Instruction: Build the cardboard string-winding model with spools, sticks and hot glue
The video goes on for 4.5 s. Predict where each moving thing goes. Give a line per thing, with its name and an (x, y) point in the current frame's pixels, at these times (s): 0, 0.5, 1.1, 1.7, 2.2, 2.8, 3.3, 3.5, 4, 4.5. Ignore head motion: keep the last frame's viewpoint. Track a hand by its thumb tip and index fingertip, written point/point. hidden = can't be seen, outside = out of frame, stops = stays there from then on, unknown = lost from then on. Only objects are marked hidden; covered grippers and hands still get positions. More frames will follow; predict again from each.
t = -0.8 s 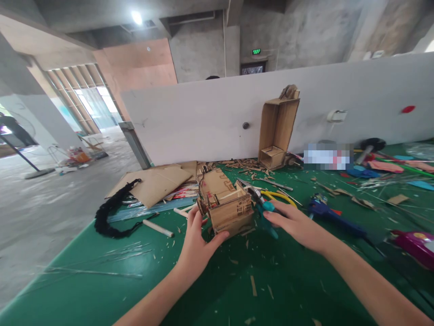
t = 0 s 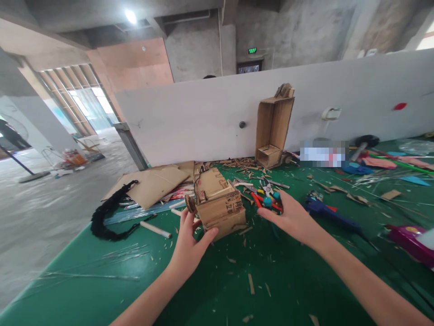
teal-handled cutting pliers: (269, 197) (268, 202) (250, 203) stops
right hand: (261, 206)/(273, 205) (261, 210)/(257, 195) (246, 208)/(240, 193) (246, 208)/(237, 196) (244, 207)/(238, 197) (245, 208)/(239, 197) (244, 206)/(239, 197) (245, 207)/(239, 197) (245, 207)/(239, 198) (243, 207)/(238, 203)

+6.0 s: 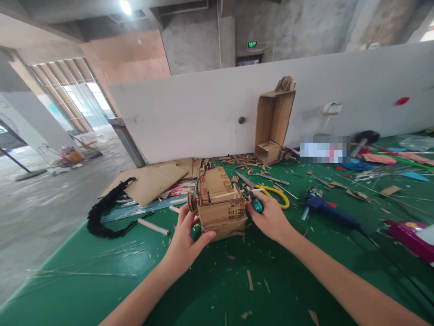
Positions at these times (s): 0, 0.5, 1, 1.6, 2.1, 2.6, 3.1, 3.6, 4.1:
teal-handled cutting pliers: (255, 201) (253, 202) (255, 202) (263, 197) (262, 198) (270, 203) (266, 206) hidden hidden
right hand: (247, 202)/(248, 207) (247, 208)/(246, 208) (245, 204)/(249, 210) (256, 194)/(246, 198) (258, 206)/(244, 189) (264, 189)/(261, 170) (275, 177)/(259, 182) (256, 171)/(255, 160) (254, 176)/(253, 161)

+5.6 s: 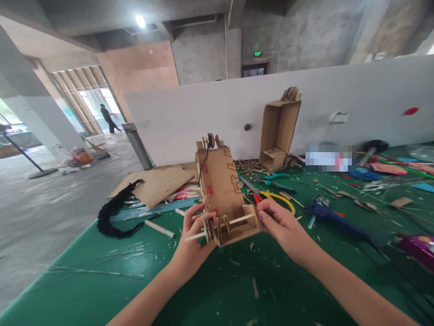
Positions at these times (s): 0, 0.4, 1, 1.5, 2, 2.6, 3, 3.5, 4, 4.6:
cardboard winding model with spools: (222, 194) (221, 194) (227, 190) (229, 193) (229, 194) (231, 185) (231, 176) (229, 185) stops
black string: (202, 163) (202, 163) (202, 163) (202, 163) (217, 173) (216, 159) (236, 183) (239, 196) (240, 199) (240, 200)
left hand: (215, 234)/(216, 216) (209, 233)/(215, 218) (207, 229)/(217, 210) (198, 222)/(214, 214) (212, 194)/(207, 190) (206, 164)/(205, 168) (253, 211)/(240, 179) (281, 287)/(282, 285) (217, 184)/(210, 187) (205, 160)/(208, 169)
right hand: (257, 211)/(260, 218) (254, 216)/(257, 220) (251, 222)/(254, 226) (253, 226)/(255, 230) (253, 225)/(253, 230) (253, 217)/(252, 221) (253, 220)/(249, 211) (243, 237)/(247, 245) (246, 271)/(249, 268) (254, 290)/(252, 290)

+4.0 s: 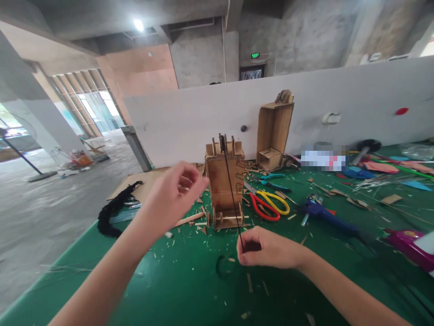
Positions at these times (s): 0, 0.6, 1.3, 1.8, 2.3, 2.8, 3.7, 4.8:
black string: (233, 197) (233, 199) (233, 191) (232, 192) (235, 183) (242, 175) (230, 194) (220, 195)
left hand: (211, 184)/(205, 187) (201, 162)/(204, 169) (137, 147)/(133, 162) (142, 153)/(148, 170) (250, 231)/(242, 246) (253, 266)/(248, 276) (238, 252)/(237, 242) (231, 231)/(230, 233)
right hand: (239, 266)/(243, 263) (247, 283)/(246, 284) (253, 258)/(255, 251) (252, 236)/(251, 234) (255, 209)/(254, 211) (256, 198)/(256, 202) (239, 234)/(241, 231) (235, 232)/(232, 226)

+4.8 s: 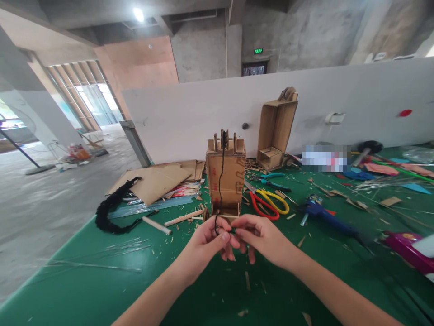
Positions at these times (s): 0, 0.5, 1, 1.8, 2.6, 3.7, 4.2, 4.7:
blue hot glue gun: (321, 212) (321, 212) (321, 212) (321, 212) (303, 203) (262, 222) stops
black string: (220, 194) (218, 193) (221, 193) (220, 186) stops
right hand: (235, 232)/(231, 225) (245, 219)/(241, 221) (235, 243)/(233, 232) (273, 207)/(268, 192) (281, 203)/(280, 210) (245, 230)/(254, 243) (244, 231)/(249, 242) (243, 233)/(251, 243)

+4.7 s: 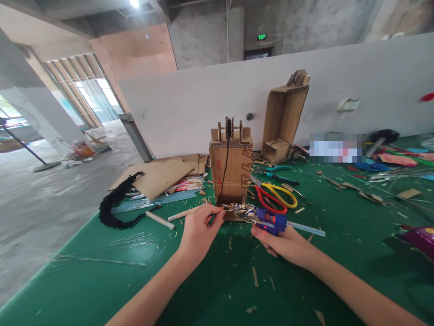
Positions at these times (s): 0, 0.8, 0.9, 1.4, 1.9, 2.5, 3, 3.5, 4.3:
blue hot glue gun: (269, 220) (267, 222) (268, 223) (274, 219) (287, 213) (288, 212) (282, 212) (280, 215) (278, 219)
black string: (223, 177) (223, 177) (223, 177) (221, 174) (224, 173) (228, 166) stops
left hand: (221, 211)/(223, 216) (219, 210)/(220, 216) (219, 209)/(219, 216) (216, 208)/(218, 214) (223, 213)/(226, 217) (228, 203)/(227, 209) (230, 208)/(229, 214) (230, 207)/(229, 213) (227, 207)/(229, 207)
right hand: (250, 228)/(258, 238) (250, 230)/(259, 241) (249, 230)/(259, 241) (252, 224)/(259, 234) (262, 211)/(265, 222) (262, 211)/(265, 221) (257, 213)/(261, 221) unknown

